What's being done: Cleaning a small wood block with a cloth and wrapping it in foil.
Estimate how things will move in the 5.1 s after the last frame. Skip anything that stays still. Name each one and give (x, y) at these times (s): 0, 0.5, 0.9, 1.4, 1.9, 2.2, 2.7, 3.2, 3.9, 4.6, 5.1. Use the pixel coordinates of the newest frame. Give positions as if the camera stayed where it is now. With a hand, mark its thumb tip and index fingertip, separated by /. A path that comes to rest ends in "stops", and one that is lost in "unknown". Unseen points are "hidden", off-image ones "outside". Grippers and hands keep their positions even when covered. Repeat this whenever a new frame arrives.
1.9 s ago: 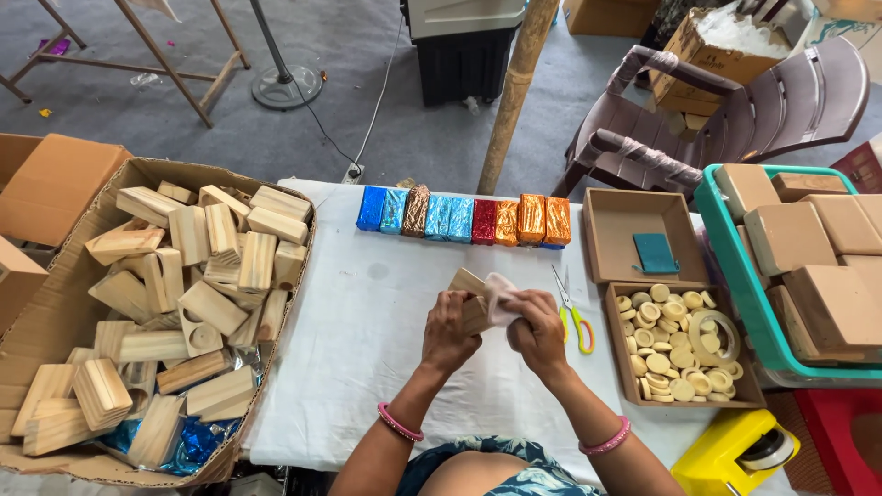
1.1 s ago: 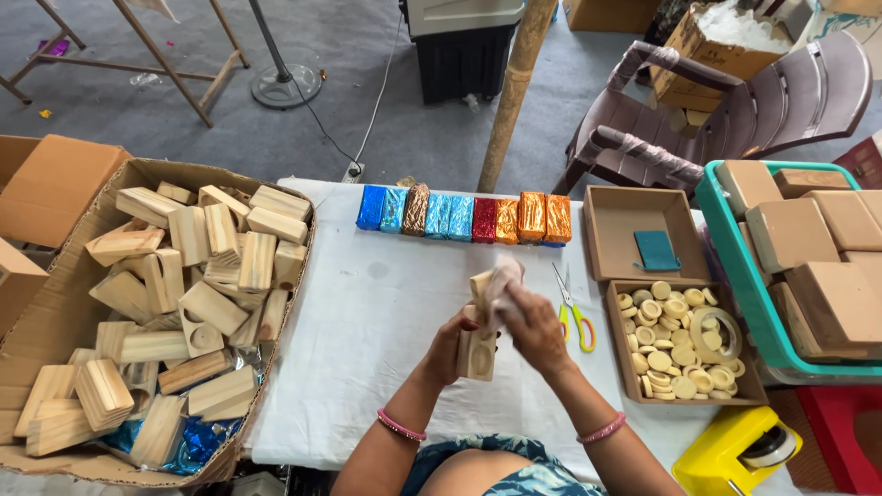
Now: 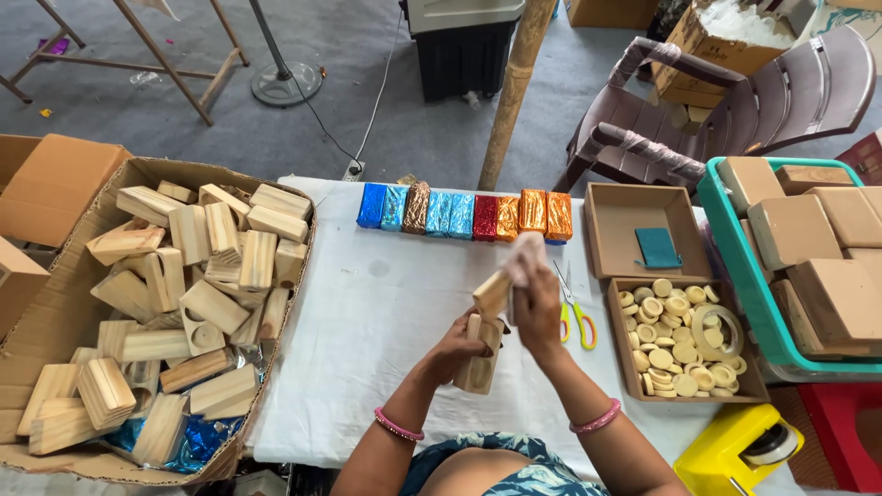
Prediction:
wooden block with swivel lid: (481, 342) (480, 296) (472, 281) (475, 323) (474, 336) (481, 342) (489, 348) (490, 319) (494, 310) (484, 307) (488, 287)
pale pink cloth: (525, 262) (458, 326) (458, 304) (488, 305) (480, 297) (524, 270) (533, 260) (514, 299) (511, 310) (494, 313) (468, 331)
left hand: (489, 351)/(499, 314) (452, 289)/(478, 278) (447, 292)/(473, 280) (476, 305)/(489, 294) (479, 313)/(492, 306) (492, 330)/(505, 306) (504, 338)/(516, 317) (505, 321)/(509, 294) (503, 322)/(505, 291) (463, 303)/(478, 286) (451, 295)/(483, 282)
right hand: (521, 284)/(522, 257) (473, 347)/(468, 334) (462, 327)/(460, 303) (498, 297)/(495, 269) (488, 314)/(488, 285) (538, 261)/(544, 237) (534, 255)/(551, 231) (506, 299)/(543, 261) (506, 296)/(516, 280) (503, 331)/(486, 303) (471, 338)/(466, 311)

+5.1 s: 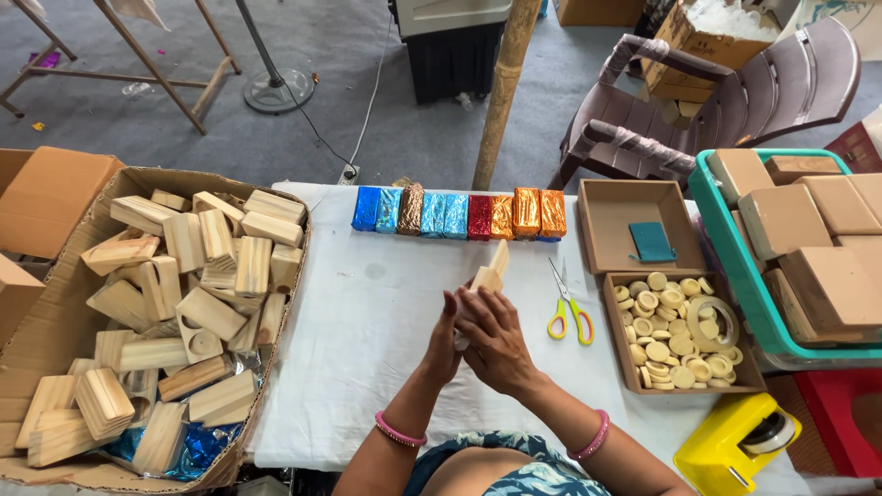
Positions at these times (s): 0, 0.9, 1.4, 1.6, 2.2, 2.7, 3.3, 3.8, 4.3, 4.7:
wooden block with swivel lid: (482, 287) (491, 313) (488, 315) (487, 316) (481, 327) (477, 296) (472, 288) (468, 308) (473, 314) (450, 320)
pale pink cloth: (463, 331) (485, 344) (504, 327) (515, 333) (514, 329) (474, 357) (467, 359) (503, 375) (537, 323) (573, 339)
left hand: (445, 295)/(477, 282) (464, 309)/(497, 310) (494, 320)/(496, 315) (499, 321)/(487, 314) (467, 305)/(484, 299) (459, 300)/(474, 287) (455, 293)/(465, 276) (468, 294)/(470, 270) (459, 308)/(451, 294) (439, 332)/(418, 308)
right hand: (467, 337)/(460, 311) (485, 317)/(483, 305) (507, 309)/(507, 294) (514, 299)/(495, 301) (508, 303)/(505, 292) (490, 338)/(479, 318) (483, 344)/(484, 331) (482, 344)/(474, 331) (547, 342)/(541, 321) (654, 332)/(647, 308)

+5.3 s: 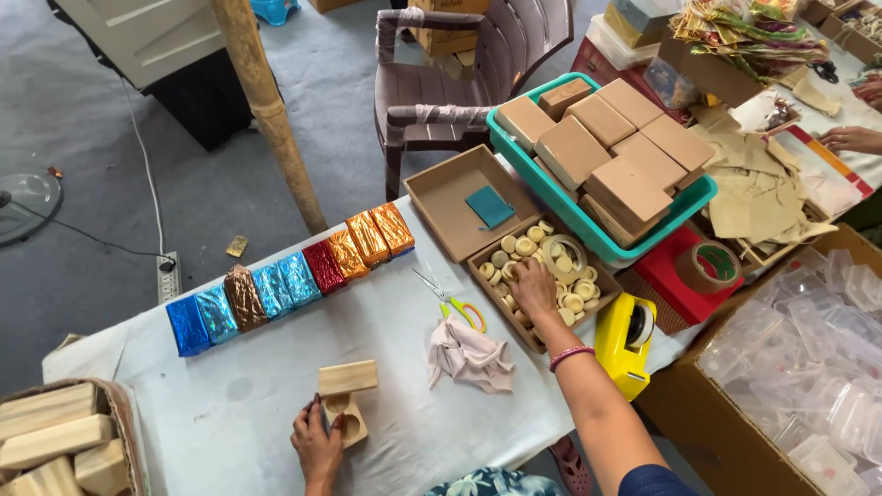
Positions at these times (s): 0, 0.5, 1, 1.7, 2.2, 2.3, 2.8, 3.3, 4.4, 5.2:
pale pink cloth: (470, 355) (470, 355) (470, 355) (475, 359) (396, 408) (385, 419) (399, 406) (388, 406) (442, 397) (393, 401)
small round wooden disc: hidden hidden (469, 286) (384, 398) hidden hidden hidden hidden (409, 430) (393, 437)
small round wooden disc: hidden hidden hidden (422, 391) hidden hidden hidden hidden hidden (364, 375)
left hand: (340, 416)/(316, 397) (362, 408)/(329, 389) (403, 383)/(404, 372) (389, 397)/(384, 385) (371, 379)/(371, 368) (366, 383)/(382, 372) (382, 387)/(390, 371) (354, 390)/(367, 380) (417, 433)/(407, 413) (372, 378)/(370, 356)
right hand: (509, 283)/(512, 270) (510, 282)/(512, 274) (471, 293)/(476, 294) (451, 360)/(447, 335) (396, 394)/(392, 374) (398, 415)/(397, 405) (403, 417)/(410, 400) (398, 407)/(391, 397) (426, 419)/(416, 387) (389, 381)/(378, 369)

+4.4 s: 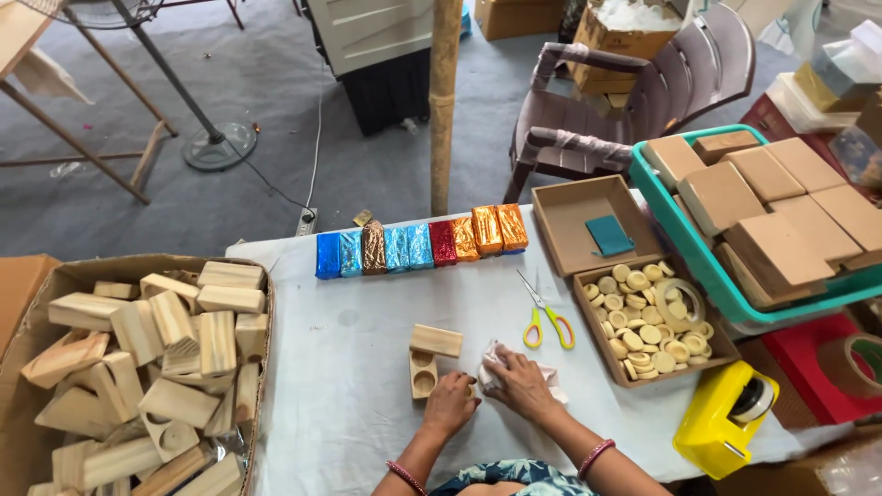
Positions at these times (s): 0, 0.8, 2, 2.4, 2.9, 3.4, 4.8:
pale pink cloth: (513, 373) (472, 354) (474, 386) (466, 371) (465, 364) (469, 380) (437, 350)
small round wooden disc: (474, 393) (460, 389) hidden (452, 366) (447, 361) (408, 373) (440, 381)
small round wooden disc: hidden (450, 329) (416, 353) (416, 351) (416, 351) (416, 351) hidden
left hand: (478, 401)/(473, 381) (458, 331)/(459, 314) (421, 365)/(412, 359) (458, 367)/(457, 364) (451, 355)/(453, 345) (422, 379)/(414, 367) (419, 353)/(449, 353)
right hand: (490, 392)/(490, 359) (470, 340)/(464, 327) (457, 409)/(446, 382) (463, 382)/(464, 364) (470, 368)/(472, 356) (483, 389)/(474, 382) (443, 356)/(431, 340)

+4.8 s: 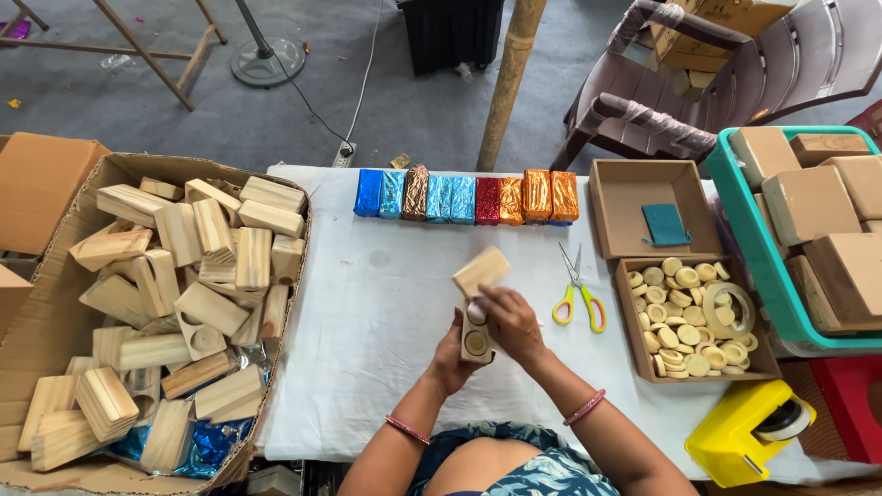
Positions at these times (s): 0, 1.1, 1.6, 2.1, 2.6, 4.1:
wooden block with swivel lid: (477, 324) (461, 301) (456, 308) (459, 296) (458, 297) (467, 300)
pale pink cloth: (478, 311) (480, 338) (487, 330) (472, 347) (454, 337) (474, 340)
small round wooden disc: (475, 342) (459, 325) (452, 332) (456, 322) hidden hidden
left hand: (456, 311)/(484, 316) (446, 292)/(472, 288) (438, 297)/(460, 295) (441, 291)/(462, 289) (438, 304)/(462, 299) (441, 303)/(474, 299)
right hand: (481, 318)/(472, 300) (484, 338)/(468, 329) (493, 330)/(488, 328) (477, 338)/(470, 328) (459, 349)/(440, 336) (472, 352)/(462, 353)

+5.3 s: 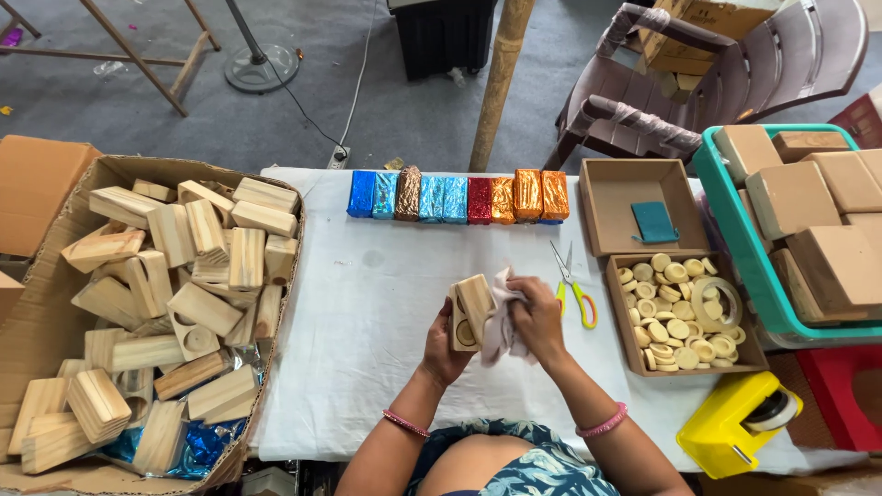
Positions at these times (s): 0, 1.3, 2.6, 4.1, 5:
wooden block with swivel lid: (470, 314) (470, 309) (469, 303) (492, 340) (467, 305)
pale pink cloth: (504, 324) (456, 342) (460, 349) (514, 298) (486, 364)
left hand: (446, 298)/(477, 293) (450, 305)/(479, 307) (451, 301)/(478, 299) (502, 330)/(504, 305) (465, 299)/(453, 285)
right hand: (519, 305)/(510, 289) (463, 357)/(447, 344) (457, 354)/(451, 325) (509, 292)/(514, 276) (496, 306)/(468, 315)

